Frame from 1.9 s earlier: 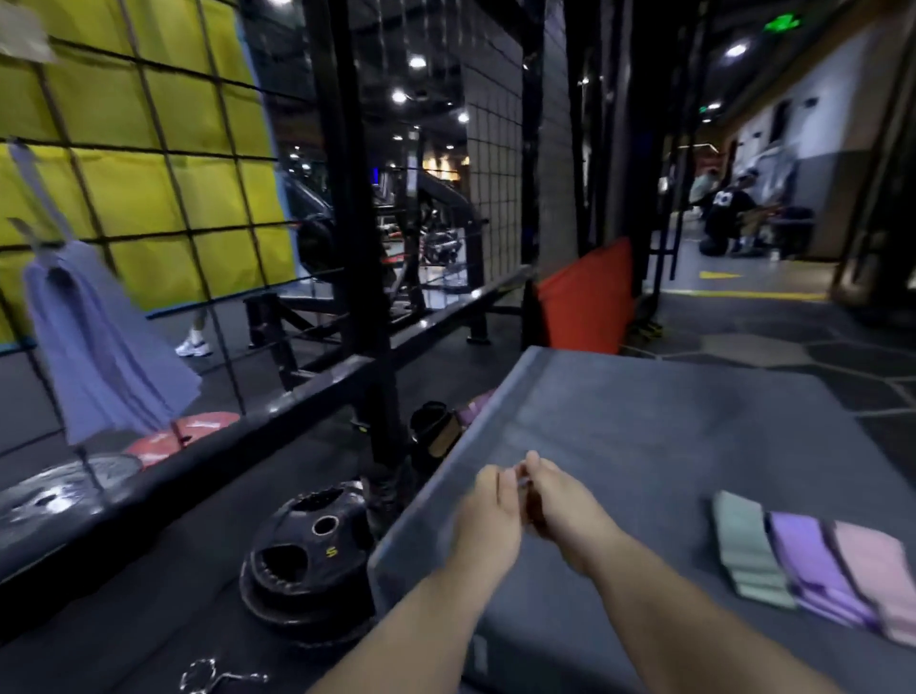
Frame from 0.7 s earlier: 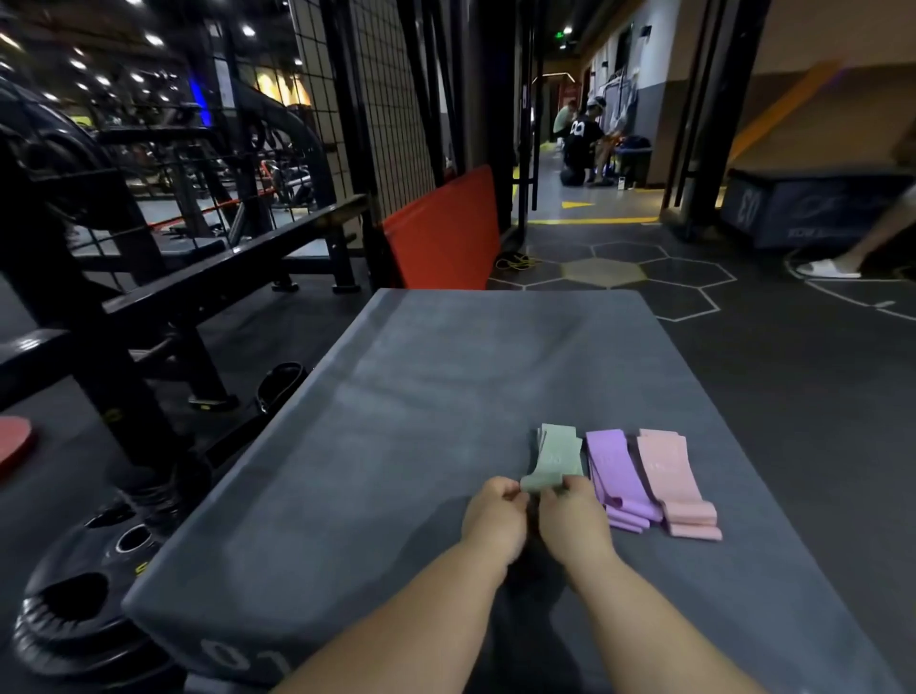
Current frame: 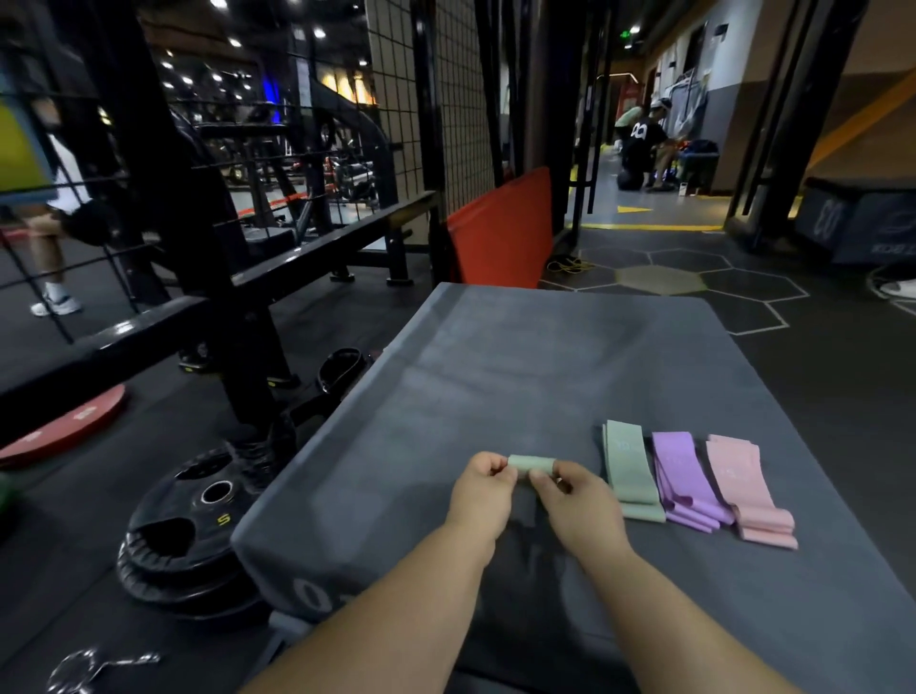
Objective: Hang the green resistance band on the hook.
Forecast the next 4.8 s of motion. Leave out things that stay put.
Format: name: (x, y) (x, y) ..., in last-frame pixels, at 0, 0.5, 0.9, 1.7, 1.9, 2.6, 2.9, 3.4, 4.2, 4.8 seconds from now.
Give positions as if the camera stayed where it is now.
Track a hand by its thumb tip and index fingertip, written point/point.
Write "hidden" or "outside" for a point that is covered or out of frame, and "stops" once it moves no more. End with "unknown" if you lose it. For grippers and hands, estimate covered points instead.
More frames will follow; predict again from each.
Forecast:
green resistance band: (531, 467) (415, 499) (272, 537) outside outside hidden hidden hidden hidden hidden
left hand: (509, 464)/(513, 466) (417, 439)/(428, 443) (323, 442)/(332, 452) (27, 460)/(16, 459) outside unknown
right hand: (535, 468)/(543, 486) (454, 482)/(467, 459) (309, 507)/(346, 461) outside outside unknown

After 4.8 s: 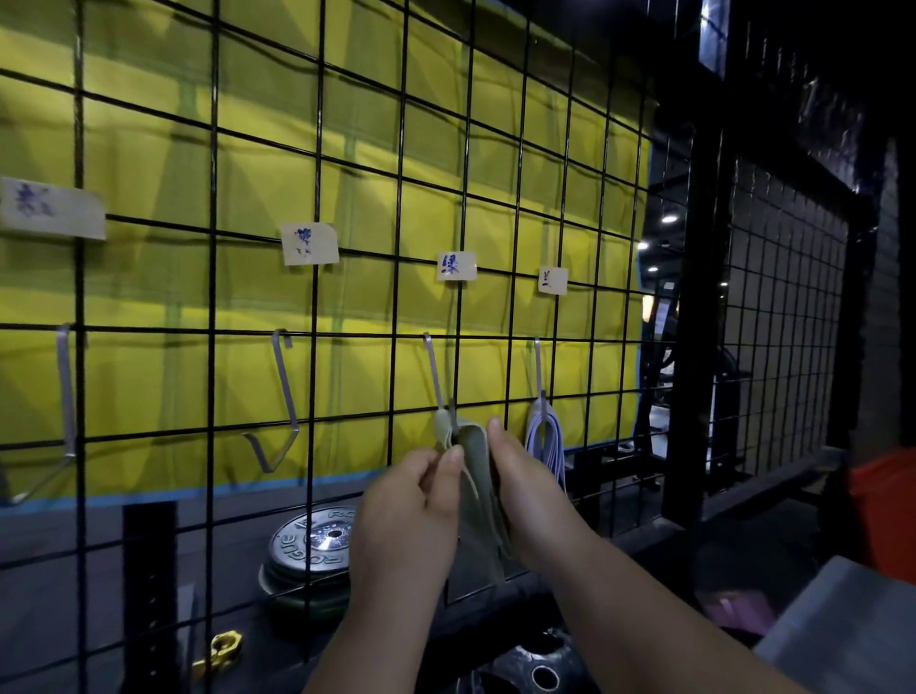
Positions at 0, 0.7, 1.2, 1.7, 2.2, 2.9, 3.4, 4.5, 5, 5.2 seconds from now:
green resistance band: (474, 494) (472, 502) (475, 485) (498, 466) (466, 495) (485, 502) (492, 551) (475, 486) stops
left hand: (453, 444)/(455, 479) (449, 398)/(465, 407) (448, 390)/(470, 409) (441, 384)/(471, 400) (441, 387)/(464, 399) (455, 387)/(477, 405) (480, 410)/(468, 393) (488, 534)/(488, 523) (489, 533)/(493, 536) (489, 541)/(490, 542)
right hand: (487, 414)/(444, 436) (476, 437)/(452, 455) (493, 416)/(465, 424) (490, 402)/(476, 412) (470, 439)/(446, 455) (476, 463)/(465, 483) (477, 467)/(442, 478) (490, 537)/(465, 550) (495, 535)/(479, 563) (497, 539)/(479, 565)

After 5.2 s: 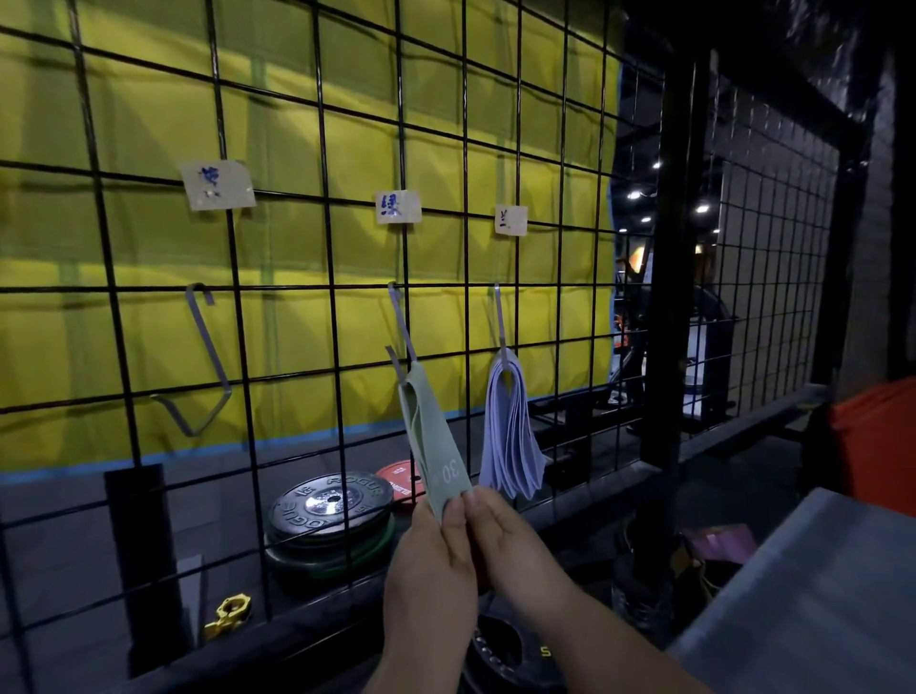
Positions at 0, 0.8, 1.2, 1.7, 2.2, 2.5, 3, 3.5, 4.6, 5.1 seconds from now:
green resistance band: (435, 444) (412, 462) stops
green resistance band: hidden hidden hidden outside outside outside outside outside outside (816, 671)
left hand: (450, 493)/(454, 494) (480, 520)/(493, 551) (644, 574)/(650, 602) outside outside outside outside outside outside (802, 676)/(779, 664)
right hand: (458, 490)/(445, 517) (497, 510)/(491, 544) (660, 569)/(659, 612) outside outside outside outside outside outside (789, 644)/(845, 658)

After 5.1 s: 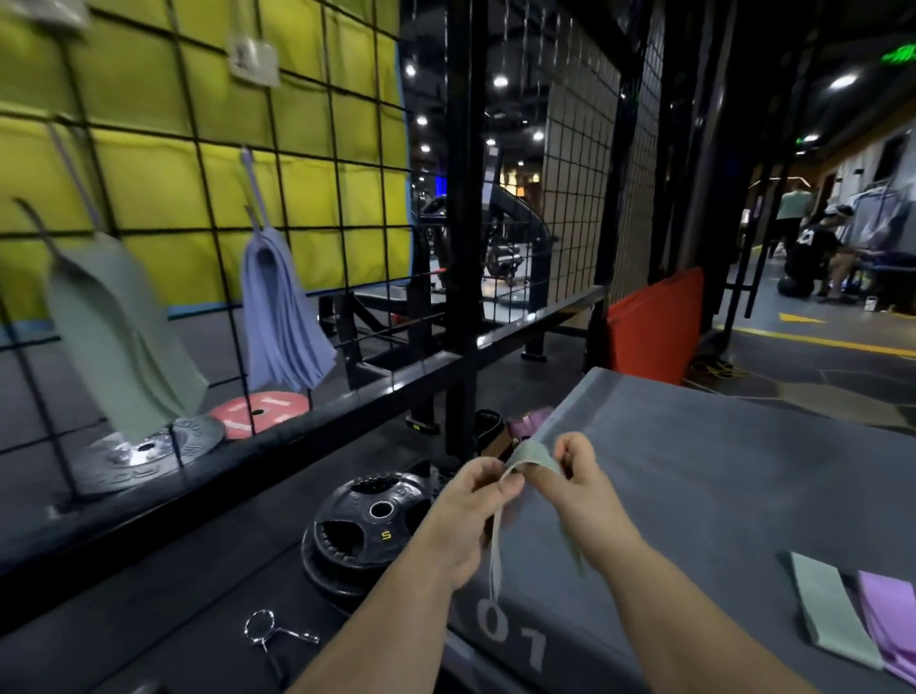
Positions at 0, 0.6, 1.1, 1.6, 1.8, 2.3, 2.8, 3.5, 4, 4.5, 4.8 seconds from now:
green resistance band: (524, 472) (296, 423) outside outside (15, 221) (40, 226) (61, 304) (75, 331) (49, 321) (67, 304) (96, 290)
left hand: (526, 483)/(517, 481) (323, 373)/(329, 373) outside outside/(9, 202) (17, 243)/(28, 201) (42, 267)/(65, 233) (89, 272)/(88, 263) (32, 186)/(69, 196) (28, 180)/(69, 208) (34, 180)/(62, 207) (38, 185)/(63, 211)
right hand: (523, 464)/(556, 464) (314, 393)/(330, 394) (62, 241)/(33, 215) (82, 201)/(38, 173) (108, 227)/(78, 217) (133, 244)/(125, 257) (167, 230)/(148, 266) (119, 236)/(107, 257) (118, 232)/(42, 257) (114, 237)/(76, 256) (126, 238)/(114, 263)

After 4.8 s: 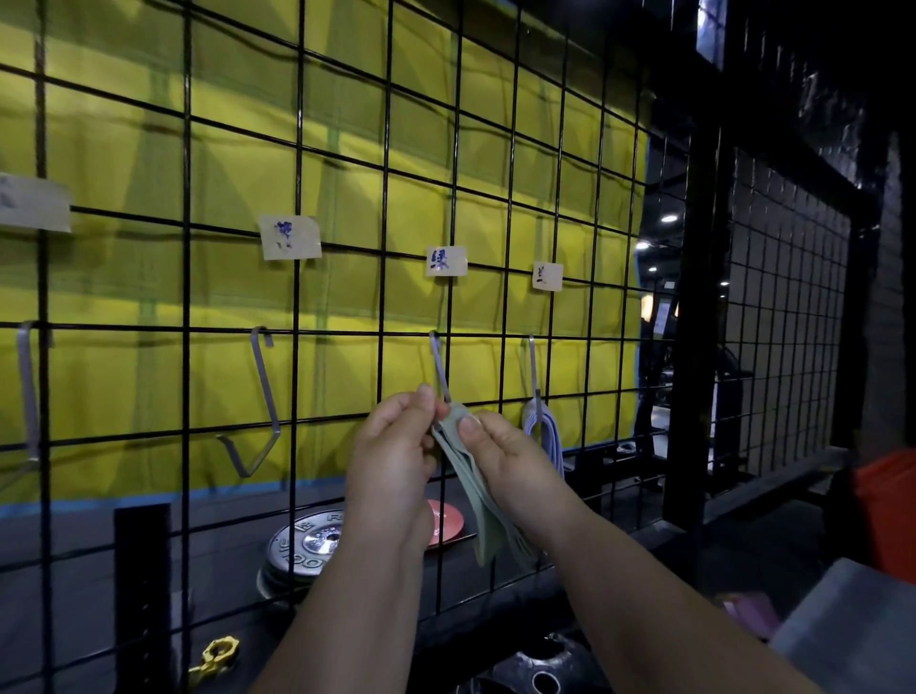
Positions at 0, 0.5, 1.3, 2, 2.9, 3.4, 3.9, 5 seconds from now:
green resistance band: (479, 484) (472, 531) (451, 468) (457, 477) (457, 484) (462, 485) (462, 485) hidden
left hand: (429, 386)/(446, 408) (474, 415)/(445, 386) (481, 488)/(473, 502) (474, 518)/(466, 535) (477, 541)/(467, 546) (492, 548)/(494, 560) (507, 548)/(510, 563) outside
right hand: (459, 417)/(440, 431) (449, 432)/(421, 426) (474, 508)/(439, 515) (487, 528)/(455, 539) (489, 545)/(469, 573) (501, 549)/(483, 567) (509, 547)/(488, 566) outside

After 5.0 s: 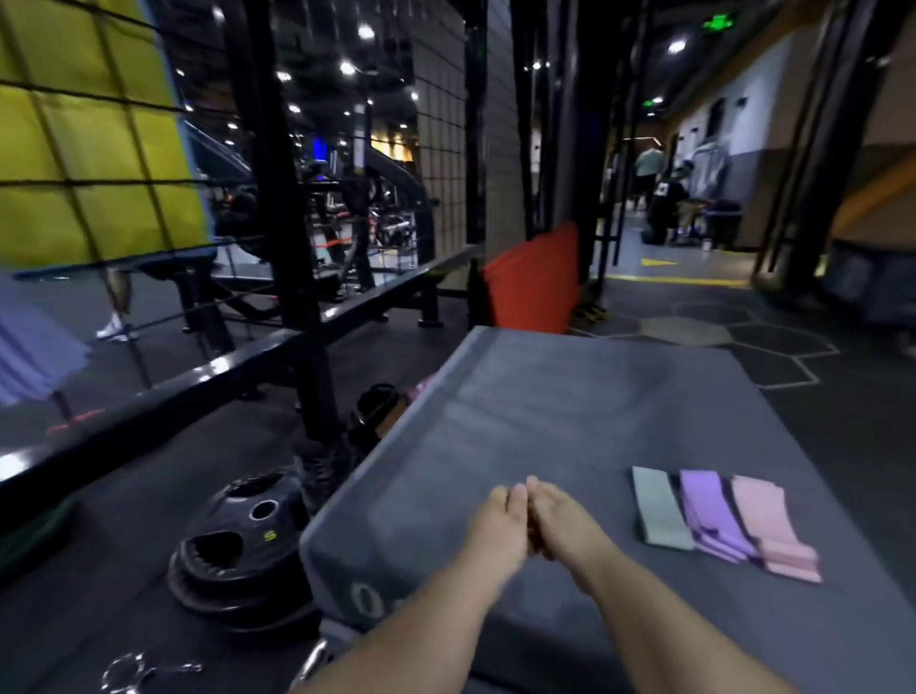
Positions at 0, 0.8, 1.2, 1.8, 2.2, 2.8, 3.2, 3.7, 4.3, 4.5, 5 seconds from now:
green resistance band: (660, 507) (660, 507) (652, 502) (573, 500) (429, 497) (274, 529) (105, 537) outside outside outside outside
left hand: (519, 479)/(530, 509) (639, 532)/(642, 543) (650, 538)/(648, 541) (538, 498)/(545, 498) (413, 475)/(418, 474) (266, 497)/(288, 486) (100, 492)/(99, 499) outside outside outside outside
right hand: (528, 479)/(521, 518) (681, 568)/(670, 574) (692, 547)/(679, 539) (568, 510)/(560, 529) (448, 520)/(446, 510) (261, 556)/(274, 492) (82, 509)/(142, 476) outside outside outside outside

